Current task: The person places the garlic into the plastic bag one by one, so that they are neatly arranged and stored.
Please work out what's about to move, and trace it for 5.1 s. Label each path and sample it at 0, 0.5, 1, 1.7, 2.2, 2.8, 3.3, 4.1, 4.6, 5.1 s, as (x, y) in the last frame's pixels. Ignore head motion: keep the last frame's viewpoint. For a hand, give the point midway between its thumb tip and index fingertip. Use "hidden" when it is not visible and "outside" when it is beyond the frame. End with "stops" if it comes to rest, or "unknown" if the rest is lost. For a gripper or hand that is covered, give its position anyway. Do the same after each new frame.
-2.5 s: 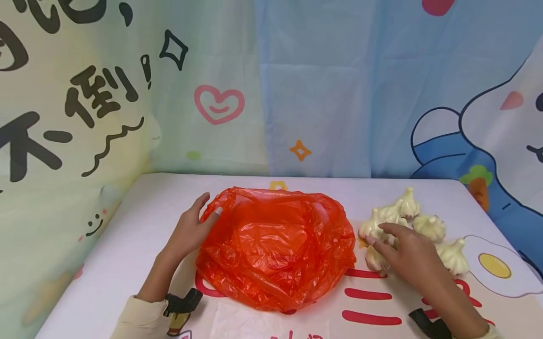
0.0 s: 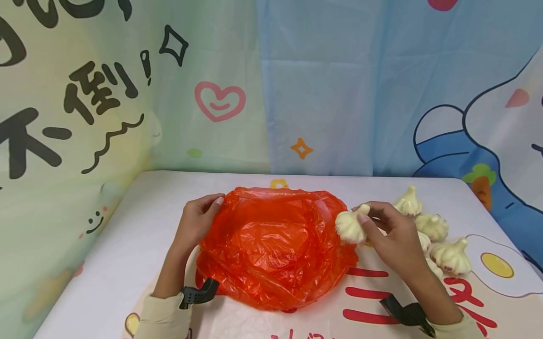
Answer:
white garlic bulb: (350, 226) (306, 229) (274, 223) (261, 228) (248, 223) (246, 208) (247, 203) stops
right hand: (363, 211) (316, 214) (279, 210) (264, 213) (250, 210) (252, 193) (253, 198) (257, 198) (267, 204) (282, 202)

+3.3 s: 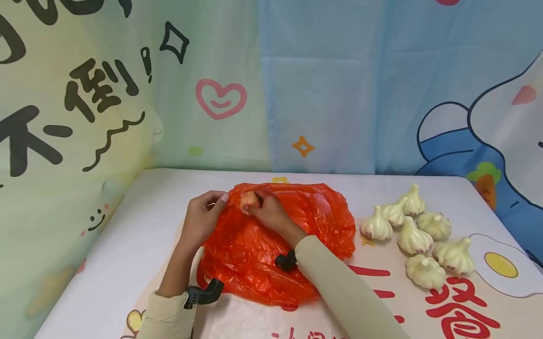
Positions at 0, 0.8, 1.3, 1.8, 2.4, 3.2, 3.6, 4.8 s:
right hand: (254, 197) (258, 197) (269, 203) (283, 201) (349, 200) (412, 234) (425, 246) (424, 259)

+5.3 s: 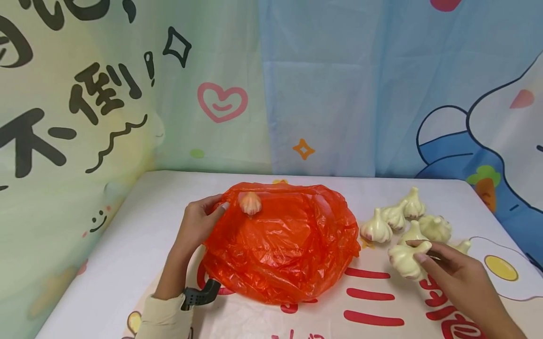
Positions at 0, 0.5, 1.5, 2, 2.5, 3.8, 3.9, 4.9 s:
white garlic bulb: (407, 260) (392, 253) (359, 225) (337, 215) (317, 211) (272, 211) (272, 210) (268, 202)
right hand: (415, 245) (401, 237) (368, 210) (348, 200) (324, 197) (279, 198) (280, 195) (279, 187)

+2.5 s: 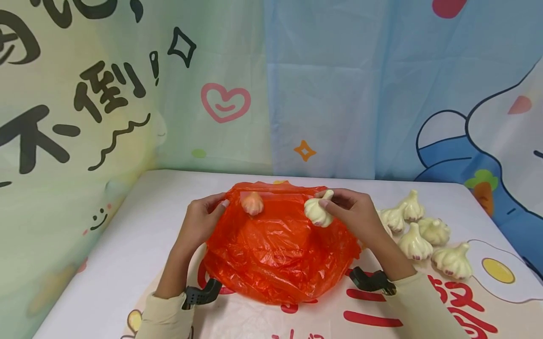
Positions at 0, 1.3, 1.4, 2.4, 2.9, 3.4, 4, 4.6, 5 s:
white garlic bulb: (319, 211) (274, 211) (273, 210) (270, 202) stops
right hand: (325, 198) (280, 198) (281, 196) (280, 188) (277, 189) (276, 195) (288, 206) (294, 215) (307, 217)

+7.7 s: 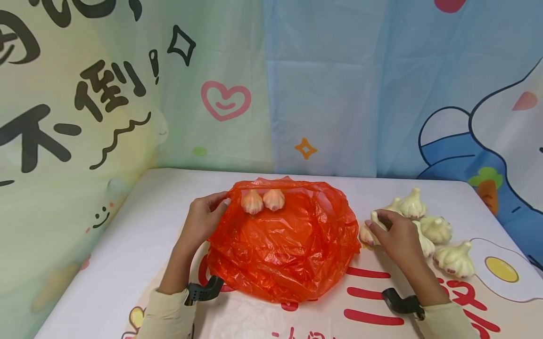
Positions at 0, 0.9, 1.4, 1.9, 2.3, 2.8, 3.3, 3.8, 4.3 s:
white garlic bulb: (370, 232) (369, 227) (370, 212) (341, 203) (317, 203) (294, 212) (291, 208) (291, 203) (292, 202)
right hand: (375, 215) (375, 207) (380, 193) (352, 186) (326, 187) (299, 196) (296, 192) (299, 187) (302, 186)

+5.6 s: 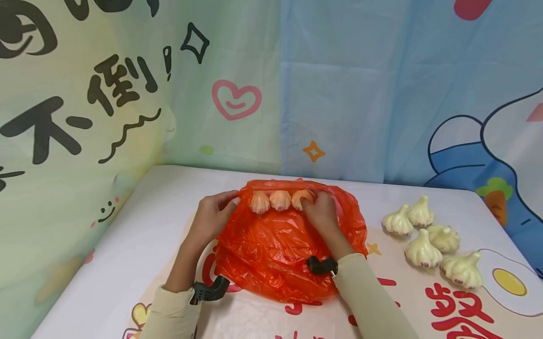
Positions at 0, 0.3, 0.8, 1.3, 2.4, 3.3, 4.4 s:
right hand: (310, 194) (312, 197) (310, 196) (329, 204) (402, 216) (485, 248) (482, 247)

